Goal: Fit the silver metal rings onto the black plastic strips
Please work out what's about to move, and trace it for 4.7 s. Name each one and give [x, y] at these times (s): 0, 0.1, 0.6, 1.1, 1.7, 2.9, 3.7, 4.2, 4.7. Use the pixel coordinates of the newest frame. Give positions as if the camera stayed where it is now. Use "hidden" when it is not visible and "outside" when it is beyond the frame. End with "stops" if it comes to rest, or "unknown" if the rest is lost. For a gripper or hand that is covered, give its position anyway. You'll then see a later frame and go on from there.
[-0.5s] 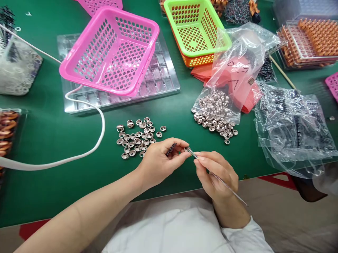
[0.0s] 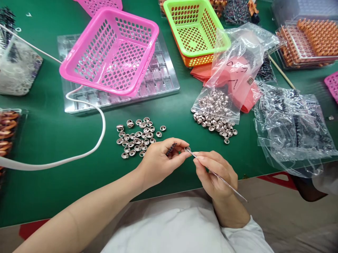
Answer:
long metal tweezers: [218, 176] [218, 175] [218, 172] [221, 169] [223, 172] [223, 171] [217, 175] [216, 177] [218, 176]

